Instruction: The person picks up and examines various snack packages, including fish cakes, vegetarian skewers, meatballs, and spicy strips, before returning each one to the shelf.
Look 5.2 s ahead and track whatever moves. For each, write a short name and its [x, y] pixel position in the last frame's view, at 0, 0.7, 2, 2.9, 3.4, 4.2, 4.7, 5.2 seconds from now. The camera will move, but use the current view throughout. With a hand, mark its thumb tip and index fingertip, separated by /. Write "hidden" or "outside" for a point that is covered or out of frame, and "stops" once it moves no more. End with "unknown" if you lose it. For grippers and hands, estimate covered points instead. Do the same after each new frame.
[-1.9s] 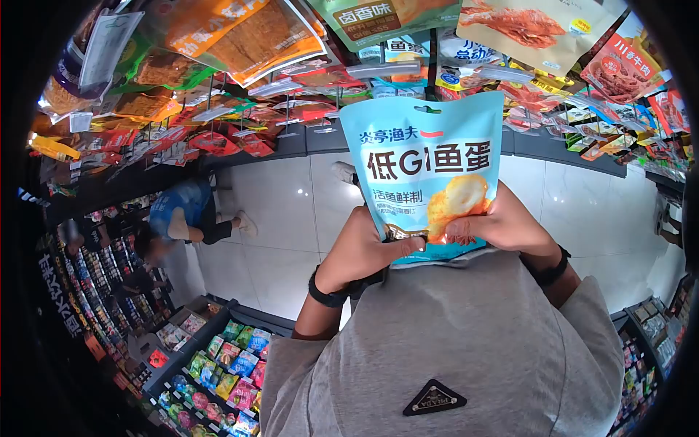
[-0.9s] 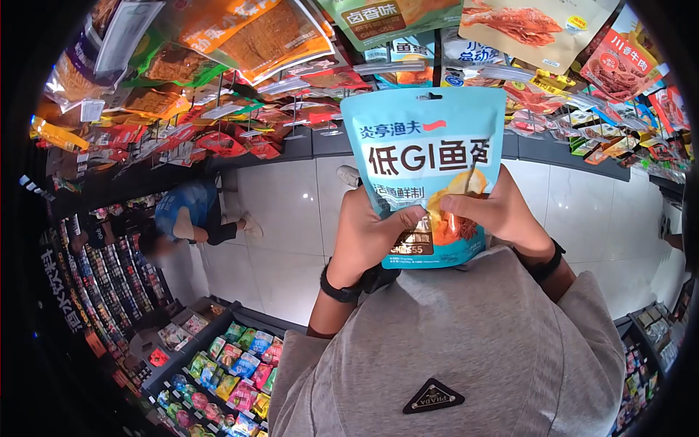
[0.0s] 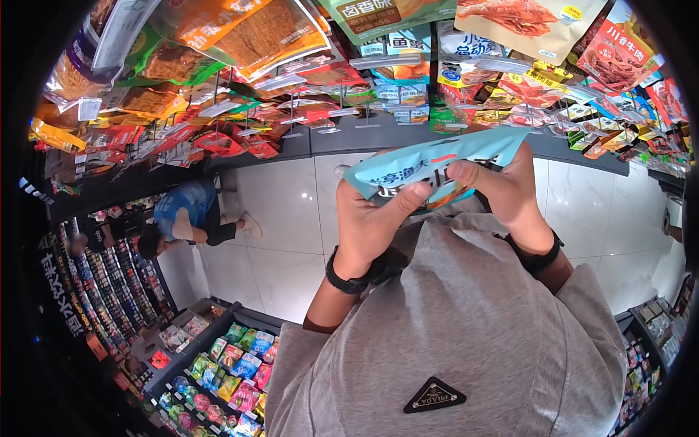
light blue fish cake pouch: [437, 172] [436, 184] [401, 88] [376, 71] stops
left hand: [428, 185]/[419, 163] [410, 186]/[405, 178] [348, 266]/[341, 260] [305, 223]/[301, 217] [316, 244]/[312, 234] [254, 234]/[254, 225] [254, 242]/[256, 234] [254, 245]/[253, 235]
right hand: [450, 165]/[451, 150] [454, 158]/[441, 145] [408, 53]/[410, 53] unknown

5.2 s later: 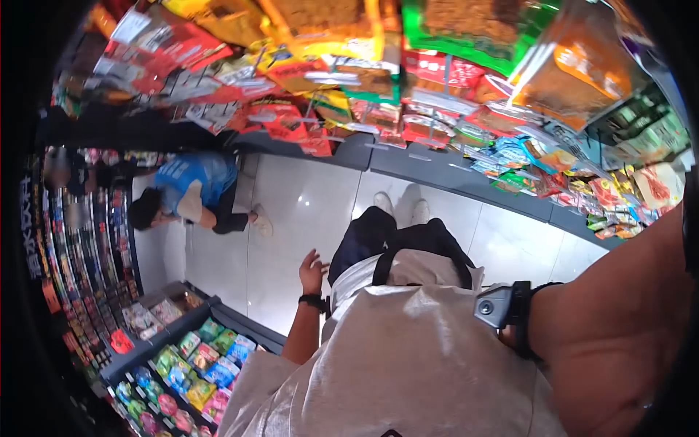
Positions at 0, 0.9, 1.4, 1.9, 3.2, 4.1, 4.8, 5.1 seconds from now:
white and green vegetarian meatball packet: [366, 83] [368, 78] [369, 88] [362, 111] [270, 159] [269, 151] [260, 152] [265, 146]
left hand: [318, 262]/[315, 249] [334, 92]/[319, 65] [341, 103]/[333, 93] [330, 128]/[331, 124] [241, 205]/[252, 195] [237, 206]/[243, 197] [233, 211]/[240, 198] [229, 211]/[236, 199]

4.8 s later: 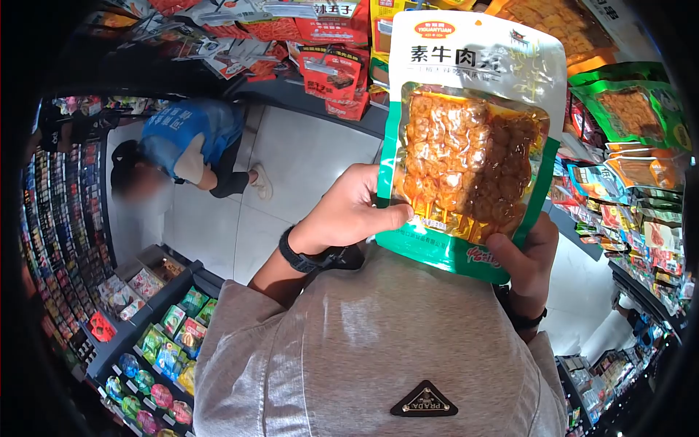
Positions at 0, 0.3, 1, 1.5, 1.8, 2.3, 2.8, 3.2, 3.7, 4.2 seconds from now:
white and green vegetarian meatball packet: [467, 147] [461, 136] [462, 139] [433, 146] [477, 98] [481, 87] [485, 71] stops
left hand: [407, 216]/[420, 199] [407, 216]/[422, 201] [399, 195]/[402, 174] [376, 162]/[384, 141] [348, 164]/[354, 144] [328, 172]/[331, 160] [319, 186]/[321, 179] [325, 213]/[330, 209] [327, 234]/[328, 228] [392, 122]/[385, 68]
right hand: [491, 240]/[490, 230] [488, 225]/[484, 212] [461, 206]/[462, 199] [468, 142]/[466, 137] [503, 97]/[500, 94] [510, 83]/[514, 78] [517, 105]/[516, 103] [489, 164]/[486, 165] [488, 192]/[488, 189] [527, 201]/[533, 172]

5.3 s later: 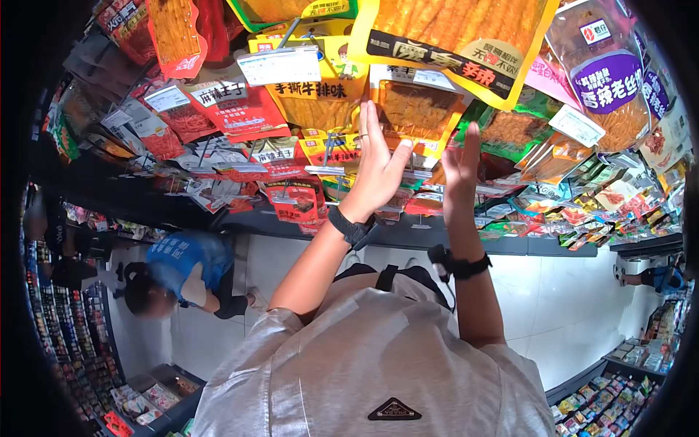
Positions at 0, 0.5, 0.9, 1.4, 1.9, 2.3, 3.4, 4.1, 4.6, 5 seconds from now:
yellow and white vegetarian skewer packet: [417, 109] [422, 123] [419, 115] [422, 120] [417, 115] stops
green snack packet with cartoon girl: [511, 126] [511, 126] [511, 126] [511, 126] [511, 126] [511, 126] [519, 144] [538, 158] [520, 187] [477, 210]
left hand: [410, 145]/[369, 104] [396, 144]/[394, 136] [392, 135]/[392, 129] [397, 160]/[390, 153] [385, 176]/[374, 167] [379, 190]/[365, 178] [421, 211]/[423, 194] [518, 185]/[522, 163] [489, 229]/[497, 196] [452, 228]/[458, 217]
right hand: [449, 151]/[475, 124] [445, 149]/[442, 143] [441, 138]/[440, 134] [441, 171]/[449, 152] [499, 198]/[498, 187] [501, 171]/[498, 158] [535, 195]/[529, 192] [556, 228]/[544, 206] [558, 230]/[542, 211] [502, 226]/[486, 204]

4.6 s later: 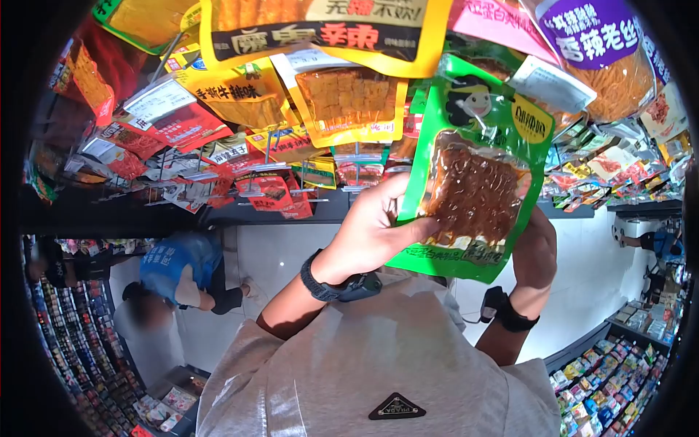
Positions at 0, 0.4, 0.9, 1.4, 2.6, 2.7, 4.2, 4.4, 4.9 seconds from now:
green snack packet with cartoon girl: [475, 173] [418, 205] [398, 206] [396, 199] [443, 192] [454, 185] [486, 101] [486, 101] hidden
large yellow spicy strip bag with black mask: [322, 22] [322, 22] [322, 22] [322, 22] [322, 22] [322, 22] [322, 22] [322, 22] outside
left hand: [435, 229]/[444, 187] [390, 228]/[400, 213] [375, 234]/[382, 215] [382, 229]/[386, 192] [404, 225]/[403, 204] [399, 233]/[400, 213] [322, 209]/[324, 195] [285, 188]/[286, 166] [264, 74]/[181, 6]
right hand: [533, 223]/[514, 196] [455, 221]/[440, 190] [428, 223]/[423, 212] [417, 219]/[413, 186] [469, 181]/[464, 173] [482, 167]/[478, 162] [571, 138]/[570, 129] [561, 174]/[555, 173] [424, 36]/outside

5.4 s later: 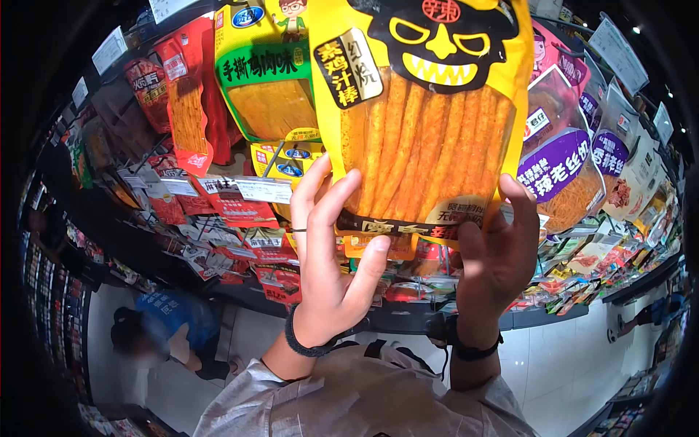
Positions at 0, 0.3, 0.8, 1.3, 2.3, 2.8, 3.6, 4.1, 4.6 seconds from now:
large yellow spicy strip bag with black mask: [421, 109] [393, 168] [411, 250] [416, 252] [447, 192] [431, 123] [407, 104] [410, 156] [410, 156]
left hand: [382, 237]/[352, 176] [368, 274]/[328, 206] [388, 316]/[388, 281] [392, 295]/[390, 270] [392, 284]/[358, 218] [371, 230]/[358, 173] [367, 200]/[348, 147] [316, 268]/[322, 250] [338, 306]/[342, 294]
right hand: [467, 226]/[503, 180] [451, 275]/[494, 212] [420, 306]/[421, 280] [420, 302]/[423, 278] [474, 229]/[475, 207] [472, 133]/[473, 114] [460, 115]/[496, 84] [559, 223]/[577, 213] [539, 212]/[569, 217]

